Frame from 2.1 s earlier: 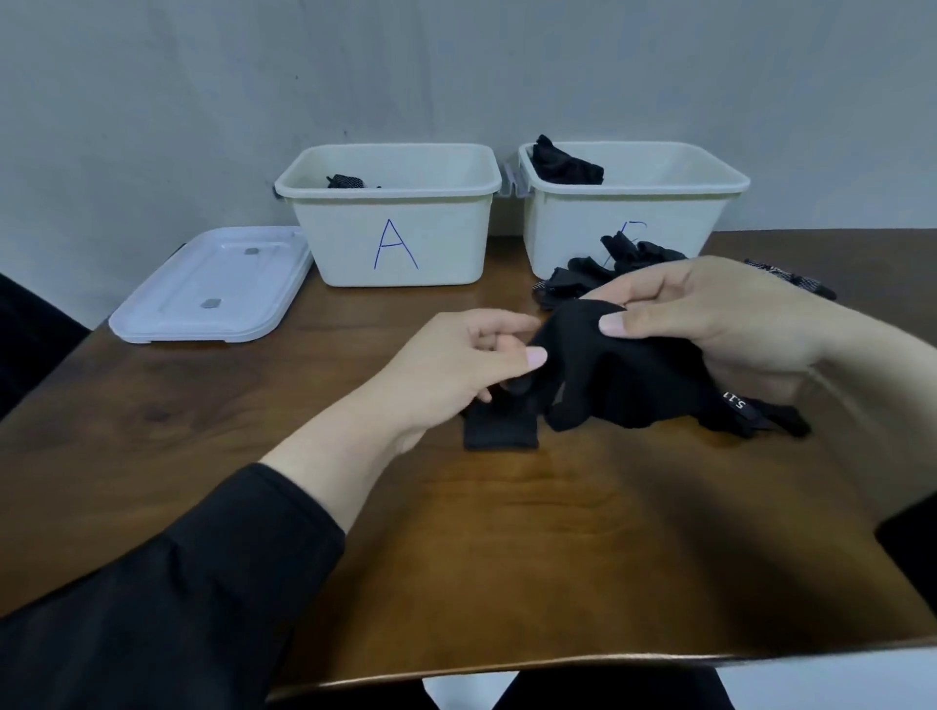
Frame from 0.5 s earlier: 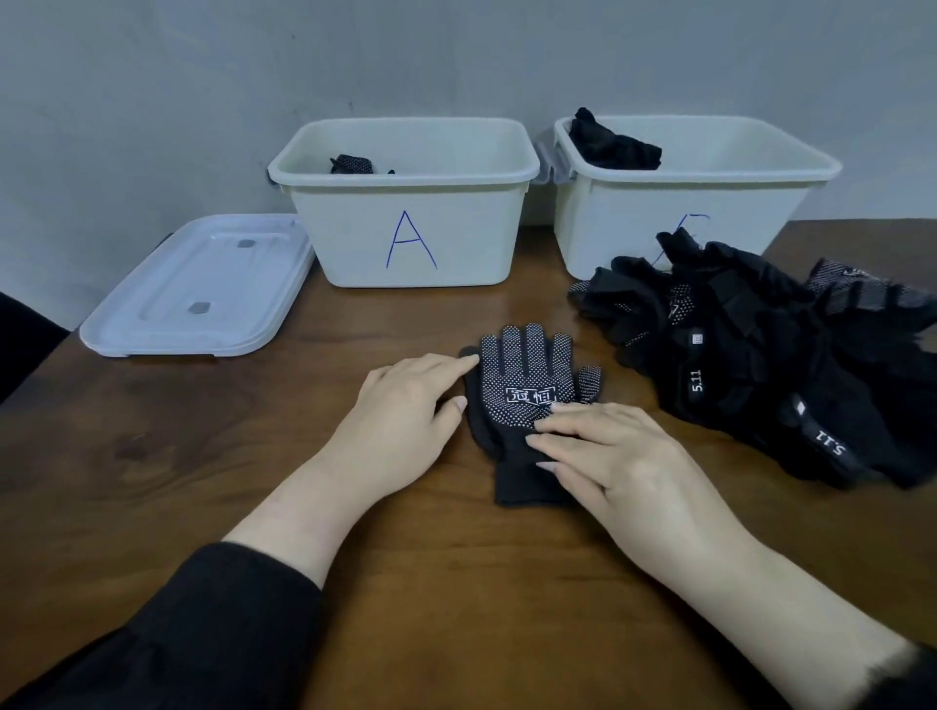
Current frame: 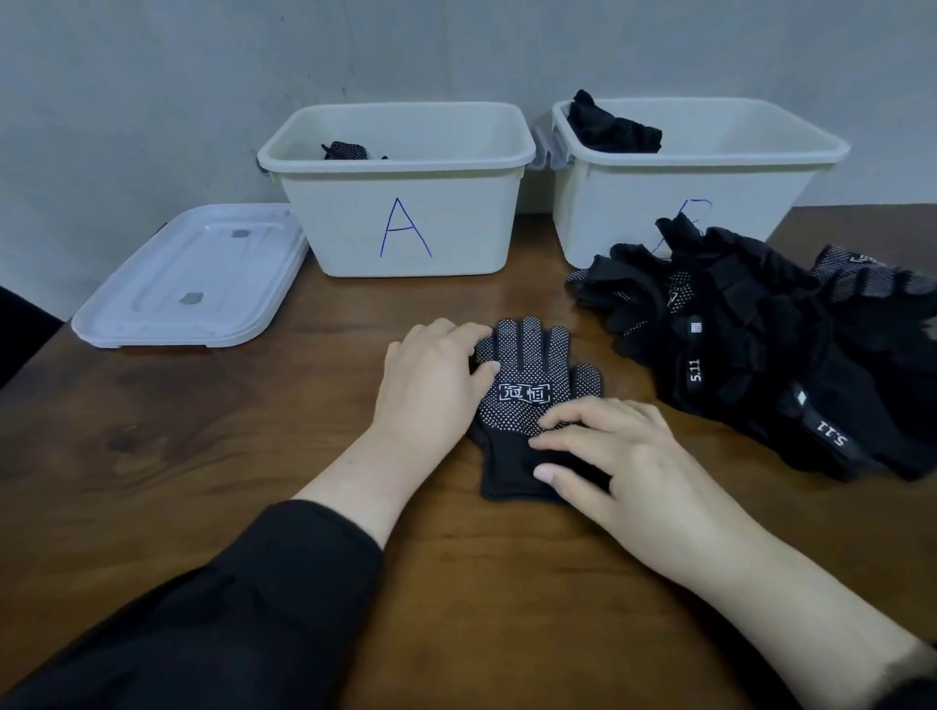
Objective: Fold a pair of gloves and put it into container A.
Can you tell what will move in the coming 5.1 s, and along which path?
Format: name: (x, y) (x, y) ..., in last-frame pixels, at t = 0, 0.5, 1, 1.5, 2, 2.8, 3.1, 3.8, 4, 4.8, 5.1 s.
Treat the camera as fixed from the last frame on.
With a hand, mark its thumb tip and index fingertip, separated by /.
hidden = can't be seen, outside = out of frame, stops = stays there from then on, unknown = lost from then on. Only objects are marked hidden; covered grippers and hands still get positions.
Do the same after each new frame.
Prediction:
black dotted knit glove: (527, 405) (521, 407) (529, 399) (512, 390) (505, 388) (497, 391) (512, 339) (473, 341) (456, 329) (406, 263) (436, 77)
black dotted knit glove: (509, 424) (519, 431) (529, 438) (513, 391) (503, 382) (497, 390) (510, 332) (465, 333) (446, 321) (396, 256) (427, 72)
left hand: (494, 356)/(491, 327) (478, 355)/(474, 328) (519, 461)/(524, 439) (495, 369)/(463, 387) (496, 403)/(508, 364) (469, 354)/(468, 325) (447, 305)/(449, 305) (441, 312)/(452, 295) (424, 297)/(439, 281) (355, 237)/(359, 231) (261, 212)/(247, 179)
right hand: (542, 465)/(527, 443) (549, 512)/(527, 463) (561, 445)/(547, 428) (544, 371)/(568, 403) (519, 399)/(502, 380) (506, 377)/(507, 370) (519, 322)/(516, 309) (497, 324)/(475, 310) (470, 309)/(445, 293) (430, 231)/(408, 216) (437, 28)/(422, 24)

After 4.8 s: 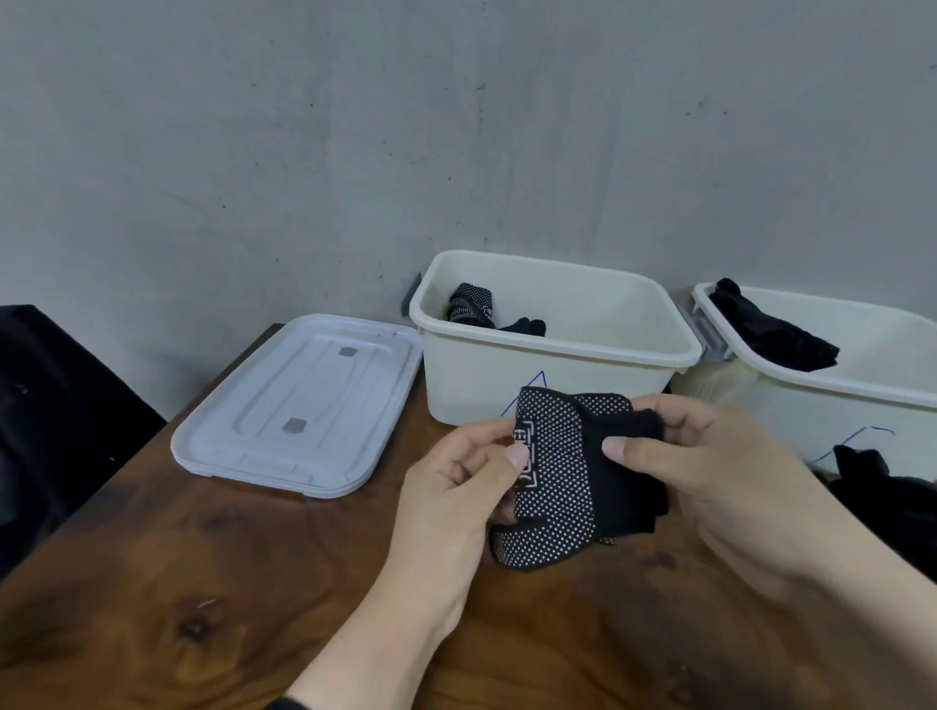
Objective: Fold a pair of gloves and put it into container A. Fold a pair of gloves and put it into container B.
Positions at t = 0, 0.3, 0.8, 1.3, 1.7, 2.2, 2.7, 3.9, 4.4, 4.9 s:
black dotted knit glove: (574, 474) (640, 287) (489, 297) (468, 309) (487, 303) stops
black dotted knit glove: (574, 474) (640, 287) (489, 297) (468, 309) (487, 303) stops
black fingerless 5.11 glove: hidden hidden hidden hidden hidden hidden hidden outside (666, 683) outside
left hand: (524, 438)/(521, 424) (420, 385)/(415, 350) (422, 339)/(414, 292) (439, 330)/(435, 288) (450, 332)/(438, 293) (751, 593)/(752, 536) outside/(859, 666) (742, 574)/(759, 528) (616, 683)/(606, 629) (649, 666)/(624, 628)
right hand: (612, 448)/(589, 427) (663, 252)/(639, 240) (501, 276)/(494, 270) (465, 329)/(461, 309) (504, 240)/(502, 245) outside/(771, 647) outside (882, 702)/(817, 621) outside/(640, 663) outside/(675, 675)

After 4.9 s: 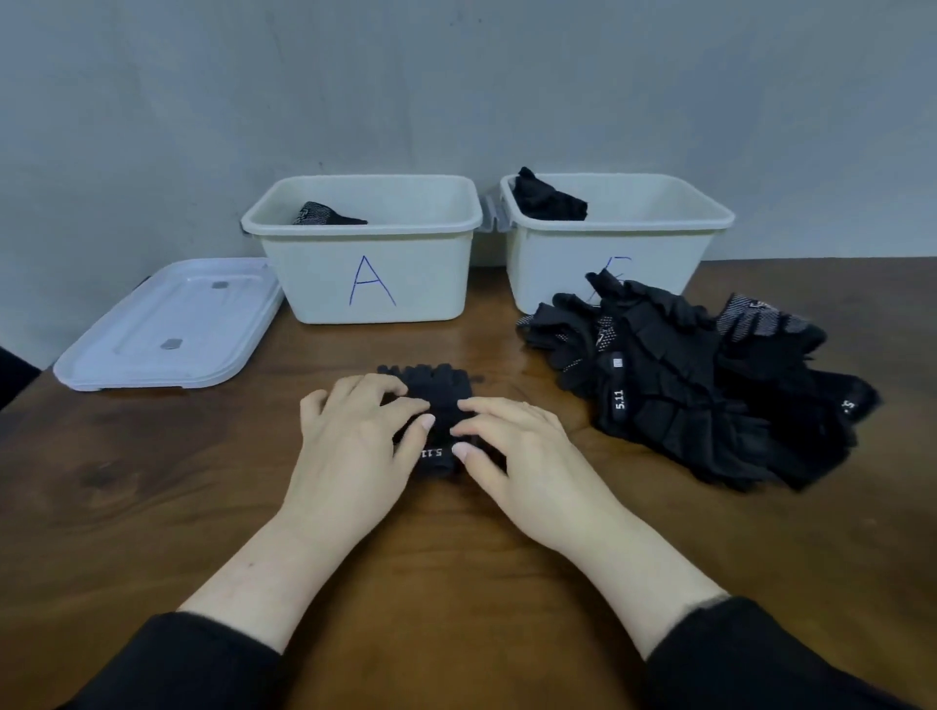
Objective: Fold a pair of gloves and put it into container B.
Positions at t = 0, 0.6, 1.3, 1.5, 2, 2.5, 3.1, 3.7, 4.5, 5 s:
black fingerless 5.11 glove: (435, 413) (417, 438) (417, 438) (417, 438) (417, 438) (417, 438) (417, 438) (417, 438) (417, 438) (414, 415)
black fingerless 5.11 glove: hidden (689, 370) (700, 217) (684, 227) (525, 337) (438, 350) (405, 393) (405, 395) (410, 372) (489, 329)
left hand: (422, 415)/(424, 410) (629, 450)/(624, 417) (590, 407)/(587, 371) (559, 322)/(543, 278) (468, 338)/(487, 330) (384, 365)/(386, 313) (335, 375)/(333, 357) (364, 431)/(360, 373) (324, 379)/(341, 355) (398, 466)/(404, 421)
right hand: (459, 442)/(450, 423) (701, 365)/(707, 331) (747, 181)/(740, 223) (725, 171)/(698, 198) (547, 253)/(525, 285) (469, 354)/(448, 327) (438, 391)/(450, 350) (432, 434)/(420, 427) (466, 380)/(452, 386) (537, 328)/(516, 332)

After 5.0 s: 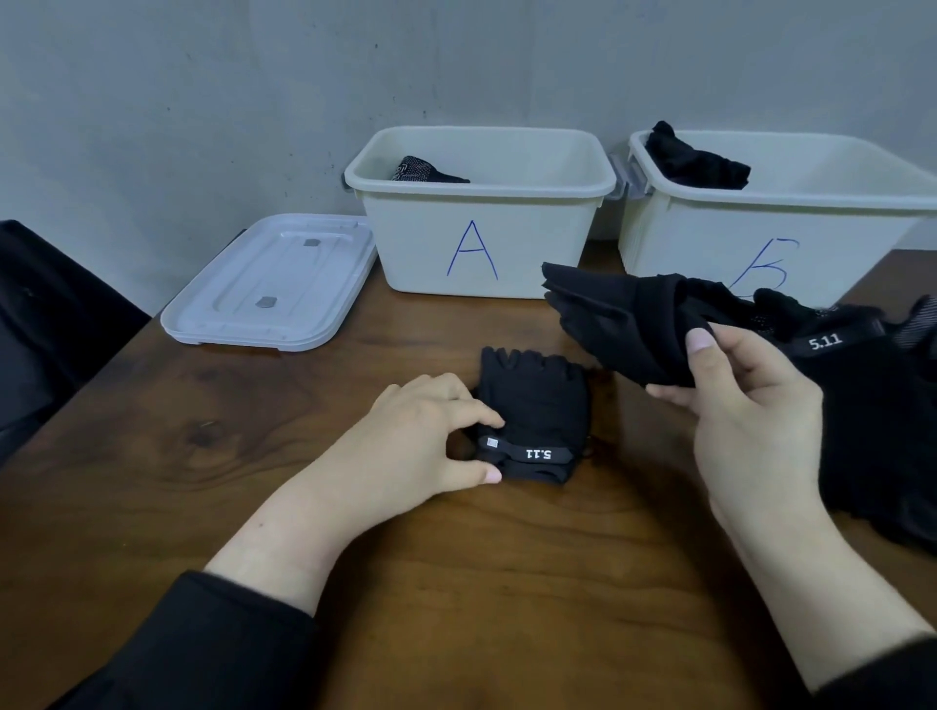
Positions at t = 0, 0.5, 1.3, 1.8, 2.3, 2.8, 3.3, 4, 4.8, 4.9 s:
black fingerless 5.11 glove: (531, 414) (523, 463) (523, 463) (523, 463) (534, 385) (469, 397) (469, 397) (486, 411) stops
black fingerless 5.11 glove: (637, 322) (526, 380) (522, 390) (601, 316) (662, 302) (665, 341) (454, 269) (482, 381) (489, 385) (490, 386)
left hand: (505, 468)/(510, 415) (453, 375)/(459, 388) (436, 376)/(458, 358) (437, 348)/(453, 339) (509, 381)/(510, 390) (454, 418)/(470, 444) (413, 205)/(432, 216) (498, 436)/(489, 386) (475, 465)/(482, 414) (485, 476)/(490, 413)
right hand: (702, 327)/(680, 331) (552, 409)/(537, 399) (543, 440)/(523, 428) (657, 339)/(634, 335) (724, 327)/(712, 312) (697, 332)/(699, 329) (633, 336)/(586, 357) (522, 454)/(502, 439) (503, 476)/(486, 410) (506, 460)/(491, 413)

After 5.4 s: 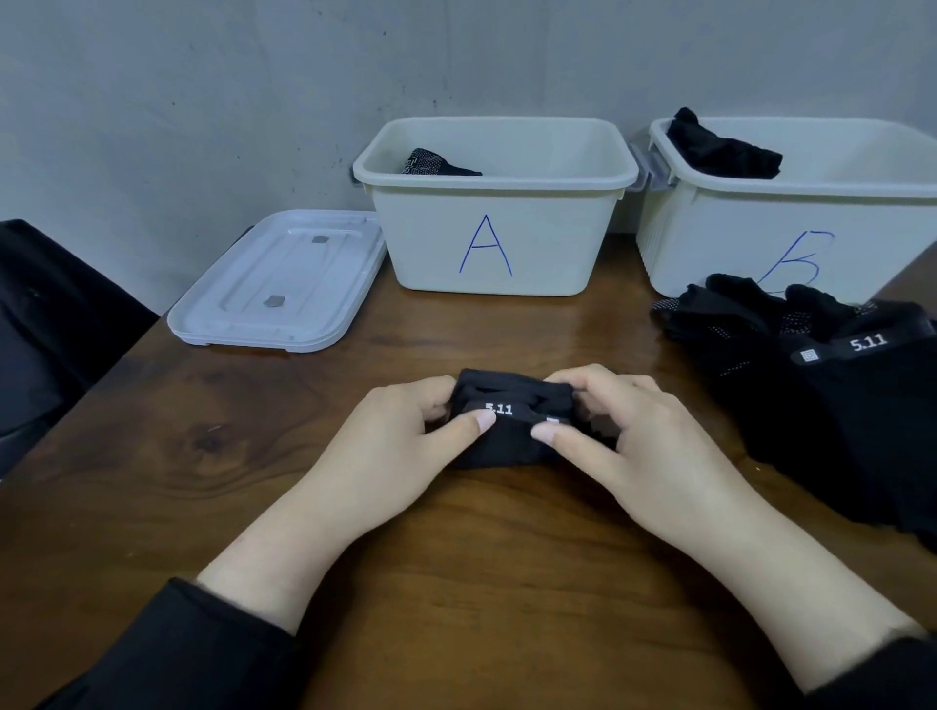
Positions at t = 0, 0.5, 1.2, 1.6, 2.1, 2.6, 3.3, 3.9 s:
black fingerless 5.11 glove: (509, 419) (491, 410) (497, 410) (511, 379) (590, 360) (800, 280) (917, 88) (711, 155)
black fingerless 5.11 glove: (509, 410) (492, 402) (497, 405) (511, 378) (585, 359) (787, 284) (914, 91) (710, 157)
left hand: (491, 411)/(485, 424) (467, 411)/(483, 382) (487, 407)/(486, 363) (459, 375)/(439, 350) (580, 322)/(584, 306) (690, 213)/(721, 241) (740, 186)/(717, 137) (716, 208)/(680, 173)
right hand: (536, 440)/(531, 393) (522, 415)/(506, 384) (510, 416)/(500, 368) (538, 393)/(535, 371) (635, 349)/(642, 292) (832, 264)/(795, 265) (925, 68)/(918, 79) (704, 137)/(714, 156)

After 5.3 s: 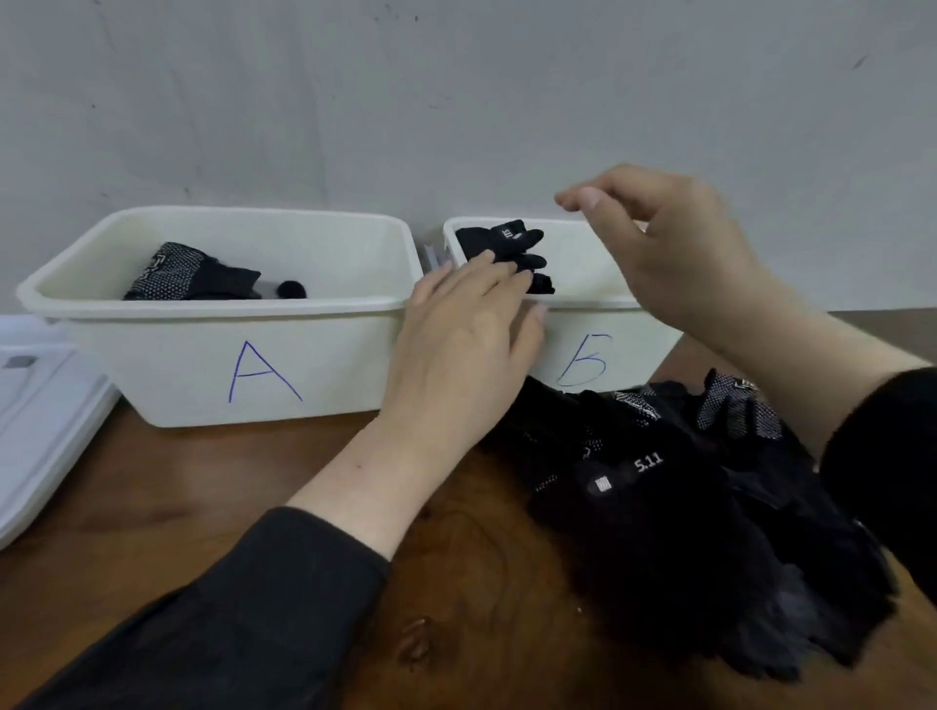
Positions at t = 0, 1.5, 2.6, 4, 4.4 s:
black fingerless 5.11 glove: (666, 542) (284, 706) outside outside outside
black fingerless 5.11 glove: hidden (763, 652) (763, 652) (833, 558) (789, 608)
left hand: (530, 309)/(517, 285) (190, 603)/(178, 535) (290, 648)/(284, 589) (617, 631)/(605, 552) (616, 610)/(598, 527)
right hand: (593, 188)/(566, 205) (399, 598)/(384, 574) outside (854, 515)/(826, 539) (835, 511)/(801, 494)

